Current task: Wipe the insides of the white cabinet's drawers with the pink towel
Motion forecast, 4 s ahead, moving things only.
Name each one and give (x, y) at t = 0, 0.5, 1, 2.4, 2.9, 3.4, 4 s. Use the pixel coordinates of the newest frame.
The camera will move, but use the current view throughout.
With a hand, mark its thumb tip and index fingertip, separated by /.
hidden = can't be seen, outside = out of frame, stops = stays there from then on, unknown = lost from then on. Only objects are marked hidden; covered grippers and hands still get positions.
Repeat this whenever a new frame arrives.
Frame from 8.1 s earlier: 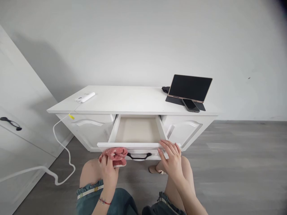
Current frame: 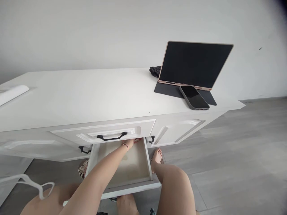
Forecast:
pink towel: (135, 156) (134, 161) (120, 180) (129, 193) (147, 195) (123, 195) (83, 206)
white drawer with black handle: (120, 190) (119, 189) (116, 201) hidden hidden (113, 208) (115, 198)
right hand: (148, 154)/(146, 155) (124, 201)/(121, 202) outside unknown

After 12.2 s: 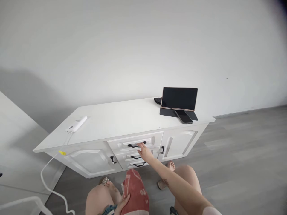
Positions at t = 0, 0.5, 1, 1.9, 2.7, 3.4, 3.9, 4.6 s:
pink towel: hidden hidden (133, 175) (155, 155) (153, 157) (152, 137) (150, 141) (152, 166)
white drawer with black handle: (136, 143) (138, 150) (140, 159) (144, 179) stops
right hand: (139, 151)/(137, 145) (139, 158)/(139, 157) unknown

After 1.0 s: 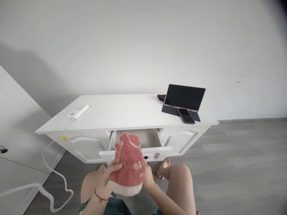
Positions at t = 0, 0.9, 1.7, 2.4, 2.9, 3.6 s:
pink towel: (128, 165) (152, 149) (150, 152) (151, 132) (148, 136) (148, 160)
white drawer with black handle: (136, 152) (138, 171) stops
left hand: (123, 165)/(128, 151) (146, 156)/(152, 152) (148, 162)/(155, 159) (150, 135)/(154, 133) (145, 142)/(149, 137) (140, 166)/(151, 165)

